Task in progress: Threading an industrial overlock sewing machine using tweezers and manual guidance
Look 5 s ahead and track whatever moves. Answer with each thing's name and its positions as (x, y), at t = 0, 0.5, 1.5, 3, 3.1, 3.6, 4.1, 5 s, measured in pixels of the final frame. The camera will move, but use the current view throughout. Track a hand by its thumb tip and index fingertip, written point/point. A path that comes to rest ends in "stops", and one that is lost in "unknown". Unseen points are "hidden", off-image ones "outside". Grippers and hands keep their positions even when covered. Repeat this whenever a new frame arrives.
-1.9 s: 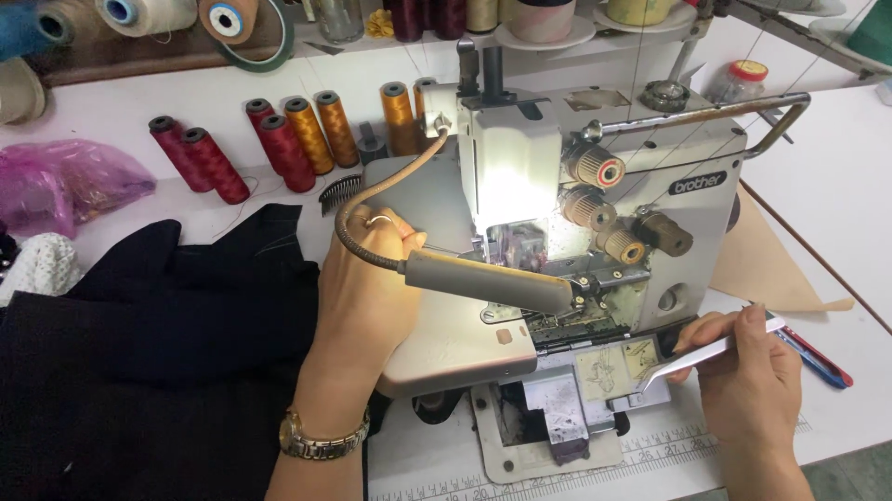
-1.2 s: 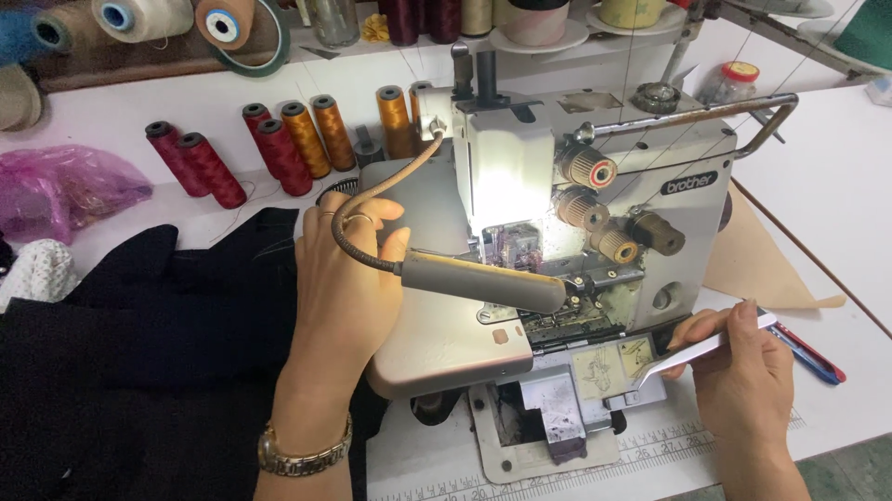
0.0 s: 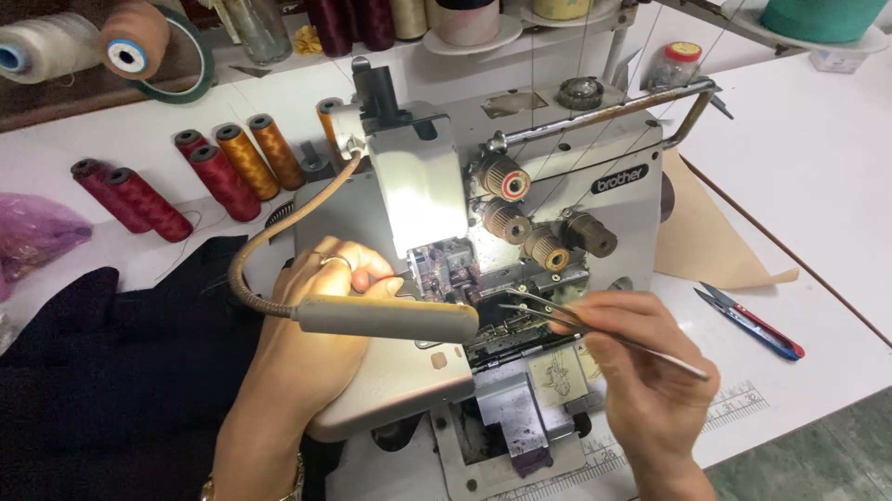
curved metal tweezers: (606, 334) (554, 313) (563, 313) (532, 294) (529, 294) (539, 298) (528, 329) (540, 309)
left hand: (389, 281)/(375, 300) (389, 279)/(382, 292) (394, 281)/(384, 289) (389, 277)/(374, 300) (387, 279)/(381, 299) (353, 288)/(378, 289) (350, 295)/(364, 292) (352, 288)/(370, 283)
right hand: (590, 331)/(585, 317) (532, 309)/(521, 293) (548, 307)/(535, 286) (533, 284)/(513, 275) (528, 284)/(511, 275) (538, 283)/(528, 272) (505, 311)/(491, 319) (524, 293)/(515, 278)

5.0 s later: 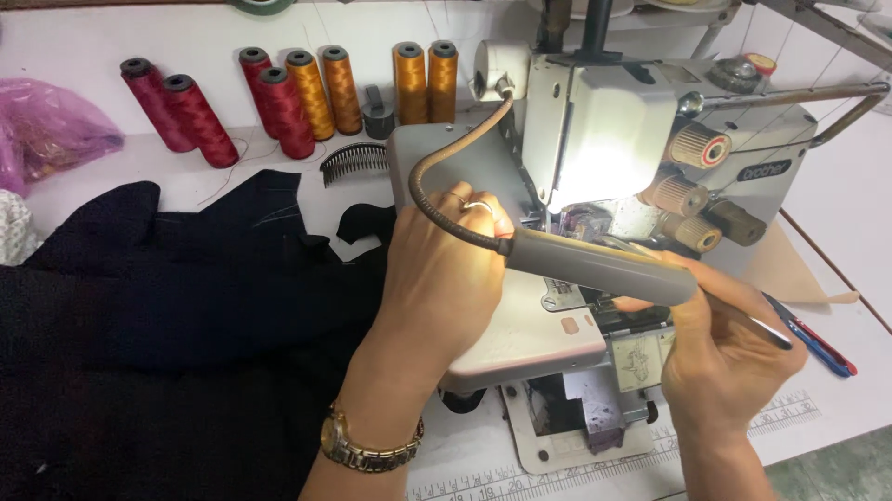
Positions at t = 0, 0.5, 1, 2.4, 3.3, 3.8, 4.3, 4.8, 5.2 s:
curved metal tweezers: (700, 289) (694, 306) (629, 338) (700, 315) (763, 323) (740, 338) (723, 332) stops
left hand: (475, 241)/(495, 239) (502, 241)/(497, 238) (476, 244)/(494, 239) (477, 249)/(499, 235) (484, 234)/(481, 228) (528, 226)/(508, 242) (501, 233)/(500, 250) (520, 225)/(507, 242) (513, 218)/(492, 237)
right hand: (682, 271)/(670, 254) (661, 343)/(643, 299) (648, 320)/(579, 301) (665, 281)/(653, 296) (790, 318)/(754, 318) (759, 327)/(709, 330) (727, 333)/(708, 319) (726, 326)/(705, 324) (733, 323)/(704, 313)

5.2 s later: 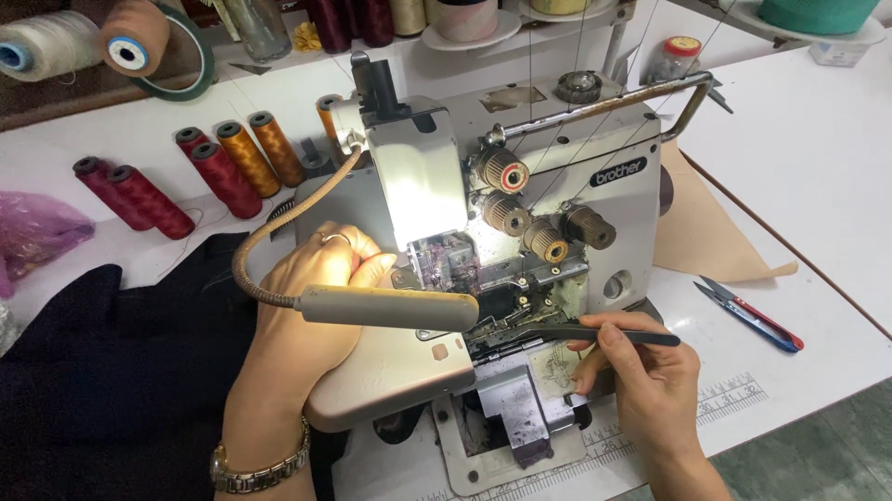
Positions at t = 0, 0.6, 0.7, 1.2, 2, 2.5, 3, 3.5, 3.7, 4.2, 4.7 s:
curved metal tweezers: (596, 333) (596, 332) (596, 333) (607, 343) (592, 344) (576, 355) (574, 343) (572, 342) (569, 338) (570, 331) (561, 336)
thin black thread: (400, 262) (396, 266) (394, 265) (392, 265) stops
left hand: (381, 259)/(372, 278) (372, 253)/(360, 266) (371, 255)/(360, 267) (367, 252)/(351, 265) (367, 253)/(353, 267) (363, 258)/(353, 270) (367, 253)/(351, 265) (366, 255)/(350, 265) (368, 255)/(352, 269) stops
right hand: (606, 327)/(585, 320) (606, 326)/(586, 321) (606, 327)/(586, 323) (616, 325)/(598, 339) (585, 347)/(573, 327) (556, 361)/(550, 344) (554, 348)/(547, 333) (554, 347)/(547, 334) (550, 344)/(543, 332) (553, 333)/(542, 323) (544, 342)/(534, 329)

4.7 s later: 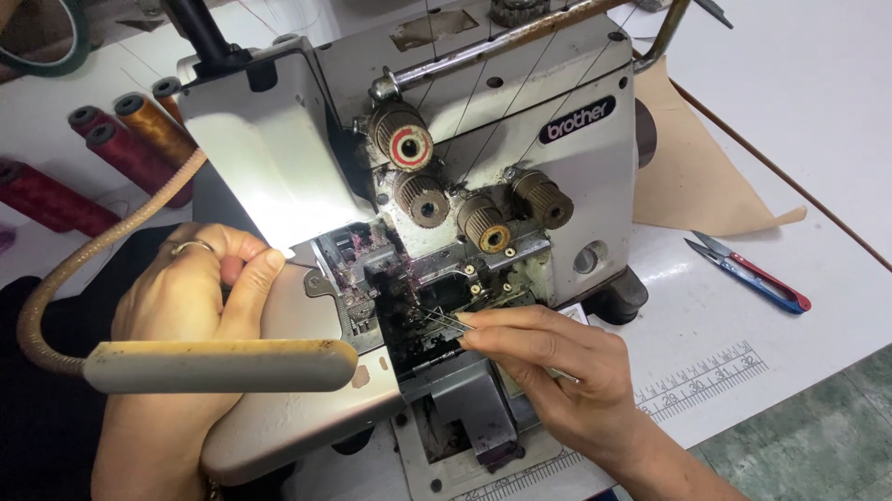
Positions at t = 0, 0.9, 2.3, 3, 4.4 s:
curved metal tweezers: (505, 345) (520, 342) (505, 362) (503, 363) (523, 346)
right hand: (485, 352)/(467, 341) (502, 346)/(483, 335) (483, 370)/(464, 356) (483, 375)/(464, 361) (523, 346)/(509, 341)

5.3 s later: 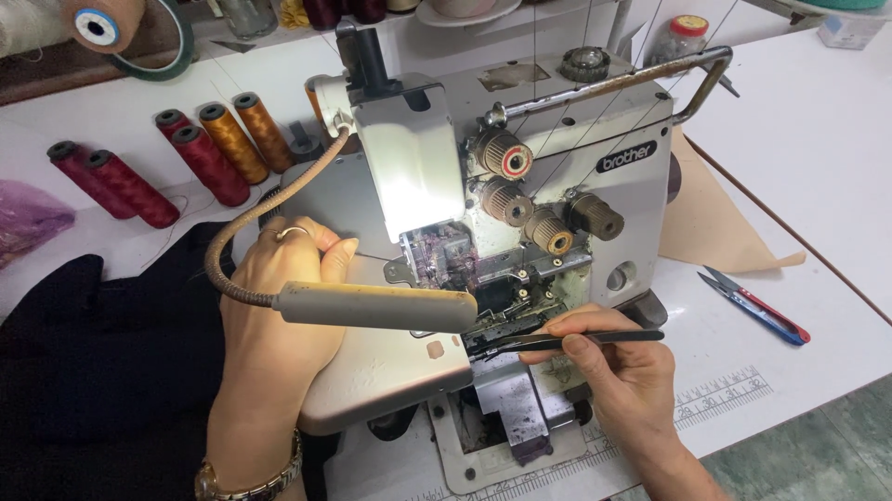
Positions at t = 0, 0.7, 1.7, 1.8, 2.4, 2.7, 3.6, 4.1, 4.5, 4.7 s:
curved metal tweezers: (571, 340) (571, 340) (569, 339) (570, 339) (572, 339) (572, 337) (582, 338) (583, 309) (573, 270) (576, 269)
thin black thread: (378, 257) (377, 257) (364, 257) (362, 258) (357, 259) (384, 262) (394, 260) (406, 250) (400, 250) (397, 253)
left hand: (345, 243)/(331, 264) (341, 241)/(330, 264) (324, 242)/(313, 264) (318, 242)/(308, 263) (306, 241)/(298, 248) (366, 272)/(347, 253) (381, 275)/(367, 234) (394, 254)/(375, 262) (389, 252)/(345, 271) (386, 256)/(345, 272)
right hand: (573, 338)/(559, 334) (573, 336)/(558, 334) (568, 333)/(556, 333) (568, 332)/(556, 333) (570, 332)/(557, 332) (569, 329)/(558, 330) (583, 329)/(565, 329) (561, 310)/(557, 294) (548, 269)/(543, 253) (548, 269)/(548, 250)

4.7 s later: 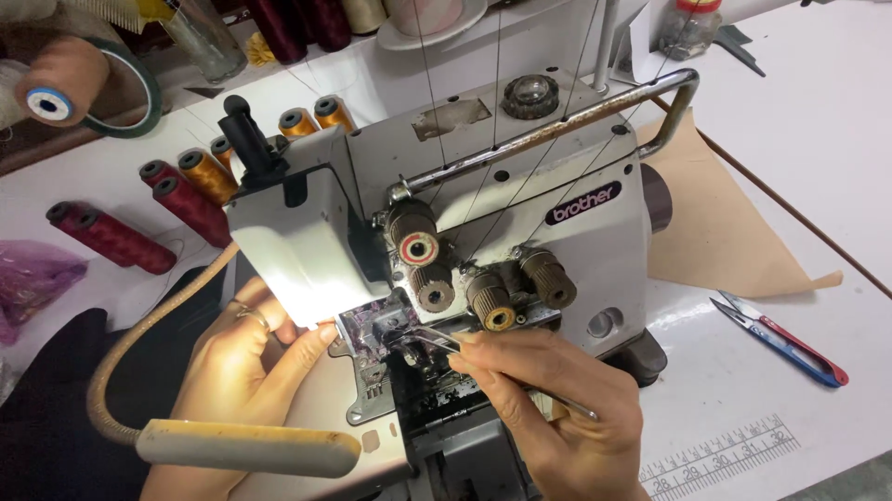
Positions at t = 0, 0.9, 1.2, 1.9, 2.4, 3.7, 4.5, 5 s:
curved metal tweezers: (505, 369) (500, 371) (496, 371) (504, 371) (506, 369) (500, 366) (475, 372) (508, 365)
left hand: (326, 331)/(279, 355) (322, 338)/(289, 358) (321, 340)/(282, 359) (322, 338)/(285, 356) (322, 336)/(284, 357) (327, 330)/(274, 357) (324, 336)/(316, 343) (327, 332)/(277, 362)
right hand: (474, 367)/(469, 348) (482, 350)/(472, 337) (481, 355)/(464, 340) (489, 357)/(469, 341) (489, 356)/(469, 343) (483, 354)/(468, 337) (465, 365)/(448, 353) (494, 355)/(475, 342)

